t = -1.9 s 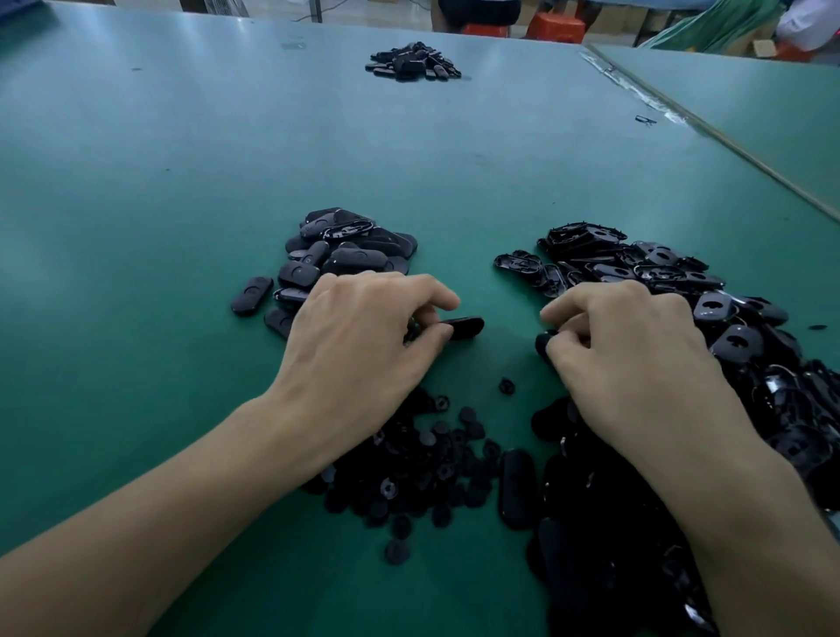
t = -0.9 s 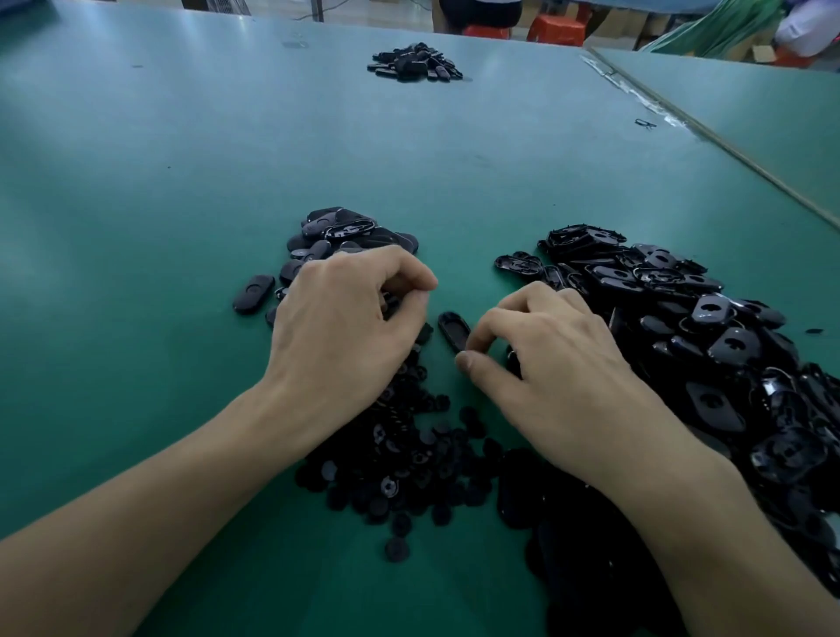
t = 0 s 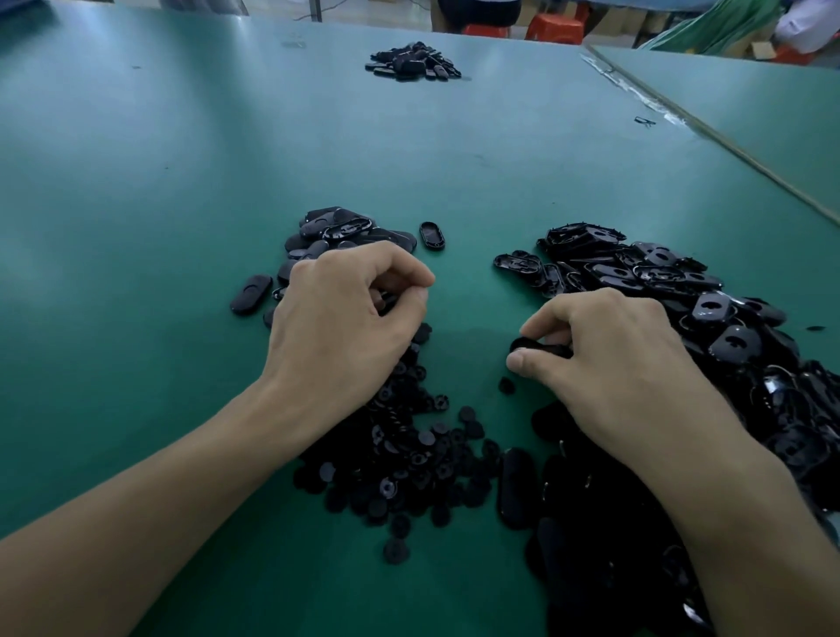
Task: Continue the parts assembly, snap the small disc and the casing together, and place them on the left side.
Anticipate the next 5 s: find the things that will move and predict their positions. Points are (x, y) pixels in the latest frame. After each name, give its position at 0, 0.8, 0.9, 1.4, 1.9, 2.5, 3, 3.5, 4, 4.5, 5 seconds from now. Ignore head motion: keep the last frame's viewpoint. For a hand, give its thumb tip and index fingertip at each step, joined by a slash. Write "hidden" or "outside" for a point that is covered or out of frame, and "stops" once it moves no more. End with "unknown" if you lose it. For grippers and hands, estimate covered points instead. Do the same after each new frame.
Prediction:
black oval slotted casing: (538, 348) (471, 311) (464, 305) (458, 273) (427, 256) (449, 264) (459, 286) (462, 297) (464, 297) (459, 299) (447, 292)
small black disc: (507, 385) (507, 385) (507, 385) (507, 385) (504, 355) (501, 318) (474, 296) hidden hidden hidden hidden
left hand: (423, 283)/(434, 282) (474, 301)/(479, 279) (469, 299)/(473, 279) (470, 297)/(462, 248) (435, 272)/(443, 224) (448, 277)/(464, 240) (462, 302)/(464, 277) (474, 311)/(480, 283) (472, 307)/(481, 282) (473, 310)/(481, 289) (464, 303)/(466, 273)
right hand: (501, 351)/(516, 337) (474, 316)/(487, 298) (477, 310)/(484, 291) (483, 296)/(479, 293) (482, 387)/(509, 381) (507, 302)/(510, 326) (476, 303)/(471, 296) (481, 305)/(477, 300) (479, 307)/(479, 303) (474, 307)/(469, 301) (469, 301)/(456, 292)

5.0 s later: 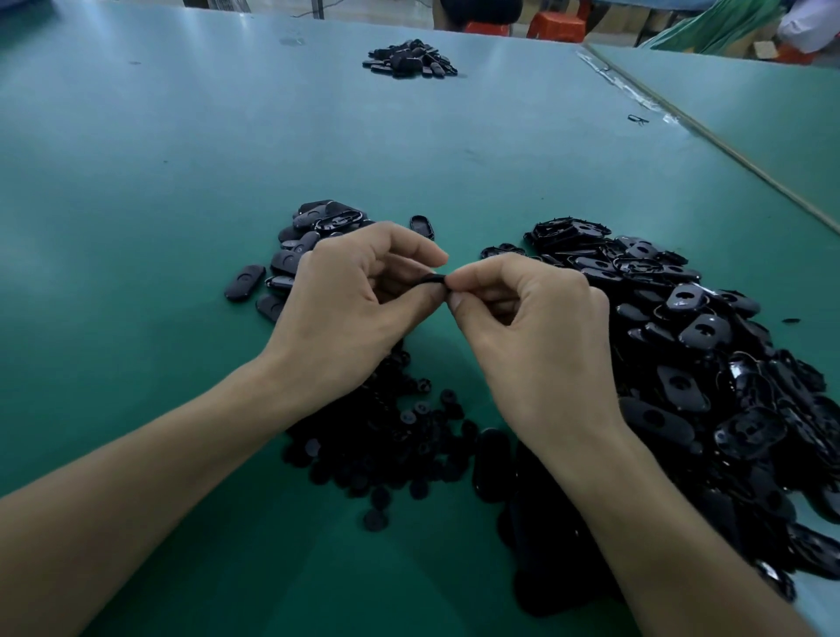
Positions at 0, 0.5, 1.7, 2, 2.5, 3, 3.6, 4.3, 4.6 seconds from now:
black oval slotted casing: (432, 280) (435, 286) (425, 278) (413, 289) (417, 293) (426, 297) (411, 300) (412, 317) (413, 319)
left hand: (448, 291)/(449, 262) (442, 304)/(444, 280) (430, 295)/(424, 268) (424, 306)/(417, 279) (415, 308)/(417, 278) (422, 306)/(435, 276) (415, 313)/(410, 278) (419, 331)/(412, 293) (421, 334)/(414, 299)
right hand: (453, 289)/(440, 280) (450, 298)/(444, 285) (444, 287)/(431, 273) (440, 299)/(434, 287) (431, 297)/(426, 302) (434, 295)/(433, 302) (424, 308)/(417, 269) (421, 331)/(416, 317) (425, 331)/(419, 319)

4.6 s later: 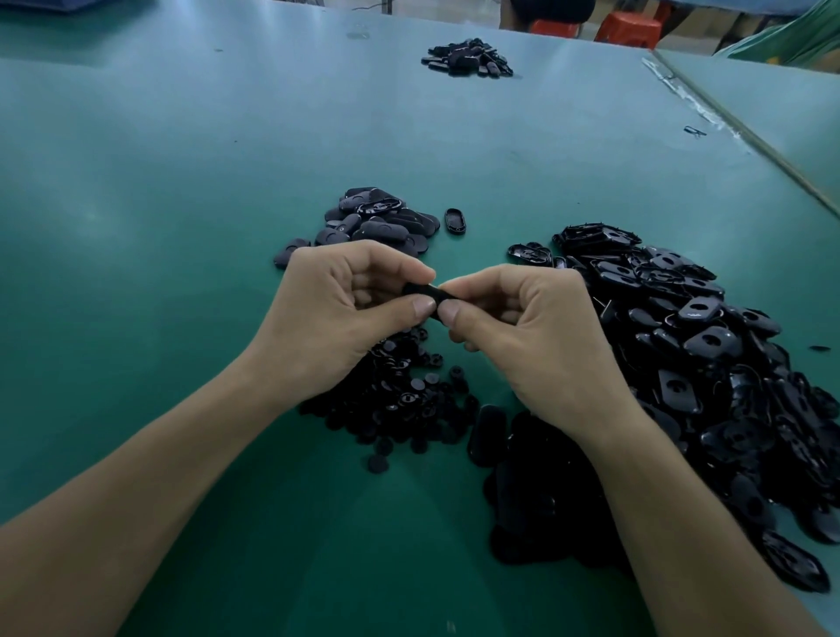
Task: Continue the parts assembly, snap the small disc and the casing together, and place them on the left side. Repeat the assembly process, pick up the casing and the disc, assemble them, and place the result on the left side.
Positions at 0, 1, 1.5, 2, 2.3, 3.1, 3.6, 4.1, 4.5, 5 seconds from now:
black oval slotted casing: (429, 294) (424, 295) (379, 245) (352, 239) (330, 236) hidden hidden hidden hidden hidden
black oval slotted casing: hidden hidden (531, 319) (529, 308) (519, 283) (438, 271) (396, 238) (431, 268) (439, 282) (434, 290)
small black disc: hidden hidden hidden hidden hidden hidden hidden (455, 307) (453, 286) hidden
left hand: (434, 307)/(432, 276) (427, 305)/(430, 278) (372, 243)/(378, 223) (347, 240)/(354, 216) (350, 243)/(355, 211) (440, 279)/(433, 238) (396, 250)/(411, 197) (423, 279)/(432, 248) (441, 301)/(441, 260) (440, 300)/(443, 270)
right hand: (439, 307)/(435, 295) (438, 302)/(433, 295) (518, 314)/(539, 295) (549, 304)/(548, 318) (527, 281)/(527, 293) (457, 281)/(457, 286) (434, 352)/(454, 357) (451, 305)/(465, 314) (456, 292)/(448, 282) (448, 303)/(447, 296)

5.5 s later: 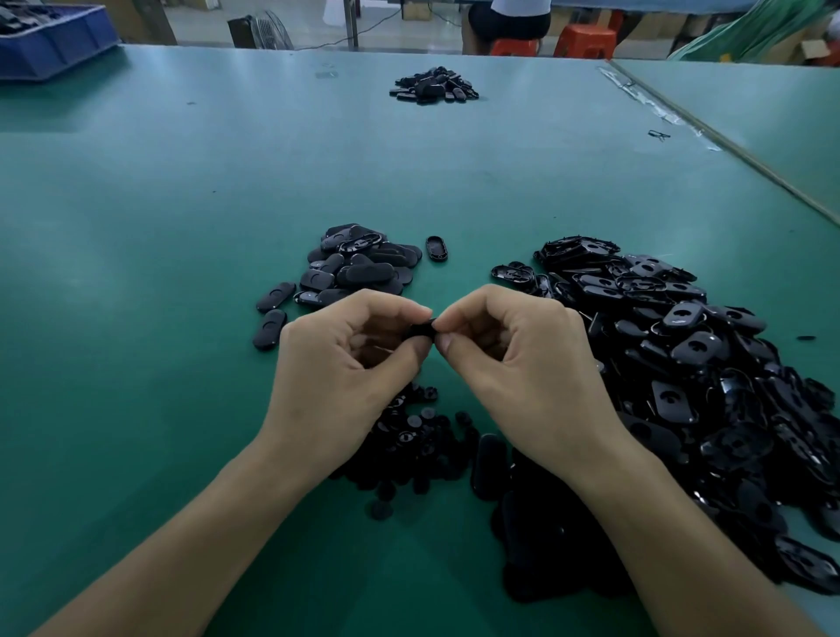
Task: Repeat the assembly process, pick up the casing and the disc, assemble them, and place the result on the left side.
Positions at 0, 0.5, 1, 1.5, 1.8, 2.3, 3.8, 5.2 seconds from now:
black oval slotted casing: (421, 331) (420, 329) (407, 318) (402, 314) (404, 315) (412, 323) (423, 324) (418, 320)
left hand: (430, 341)/(434, 312) (429, 339)/(432, 315) (421, 328)/(418, 302) (418, 320)/(407, 296) (409, 320)/(405, 294) (422, 330)/(415, 309) (429, 338)/(430, 312) (414, 324)/(401, 298)
right hand: (440, 338)/(431, 333) (439, 331)/(431, 332) (437, 334)/(418, 314) (429, 340)/(401, 319) (434, 335)/(419, 298) (431, 342)/(423, 327) (441, 321)/(432, 318) (442, 313)/(435, 270)

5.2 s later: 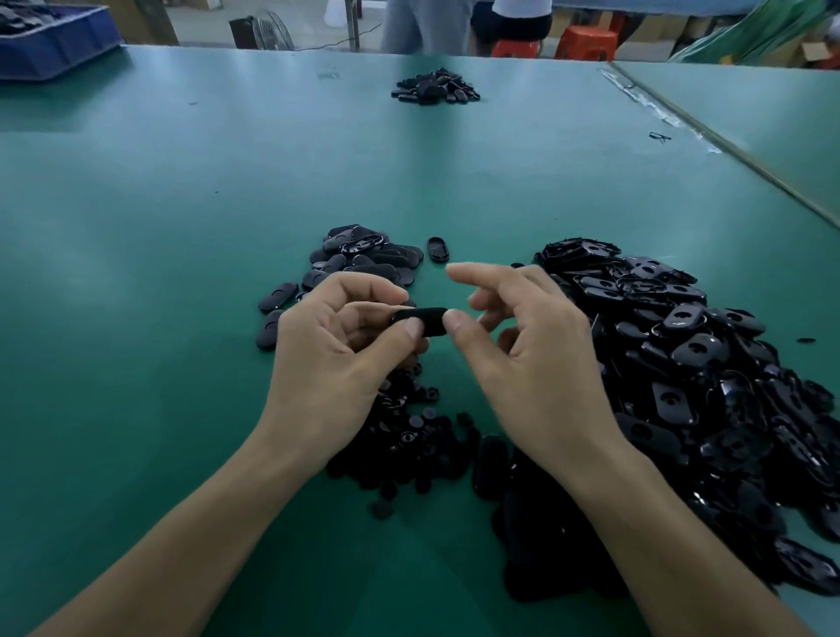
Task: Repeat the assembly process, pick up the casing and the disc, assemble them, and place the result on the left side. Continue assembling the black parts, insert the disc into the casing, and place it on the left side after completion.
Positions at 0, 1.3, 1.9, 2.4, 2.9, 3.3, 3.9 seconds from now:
black oval slotted casing: (421, 320) (431, 329) (428, 339) (331, 277) (339, 295) (340, 304) (336, 303)
left hand: (417, 325)/(404, 299) (442, 341)/(421, 312) (445, 357)/(420, 318) (329, 275)/(317, 260) (348, 291)/(334, 286) (325, 274)/(321, 277) (329, 301)/(336, 283)
right hand: (445, 314)/(438, 271) (440, 337)/(443, 330) (440, 341)/(437, 336) (507, 343)/(519, 325) (531, 341)/(533, 331) (539, 346)/(514, 326) (496, 333)/(506, 326)

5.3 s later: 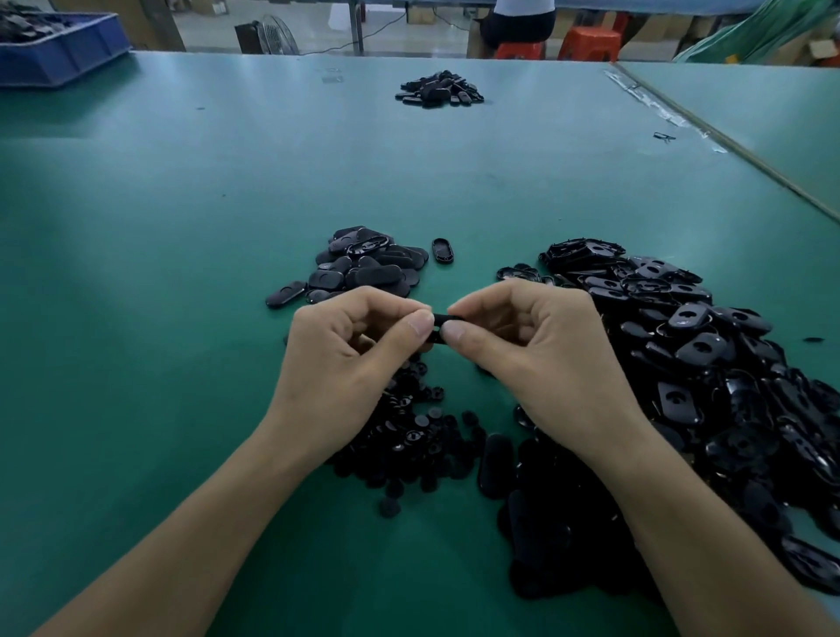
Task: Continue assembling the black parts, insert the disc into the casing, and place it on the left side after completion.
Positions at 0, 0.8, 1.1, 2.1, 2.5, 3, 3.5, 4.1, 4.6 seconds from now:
black oval slotted casing: (440, 327) (421, 311) (391, 287) (429, 315) (434, 324) (432, 326) (433, 336) (416, 327) (433, 328)
left hand: (427, 317)/(433, 314) (437, 332)/(424, 287) (398, 301)/(406, 249) (422, 322)/(430, 291) (436, 334)/(435, 304) (436, 336)/(437, 305) (438, 340)/(447, 323) (428, 337)/(432, 315) (445, 339)/(429, 309)
right hand: (441, 330)/(448, 319) (450, 328)/(439, 323) (424, 379)/(426, 361) (447, 318)/(449, 314) (448, 321)/(443, 320) (447, 333)/(443, 332) (448, 343)/(441, 337) (447, 332)/(426, 320) (446, 337)/(440, 324)

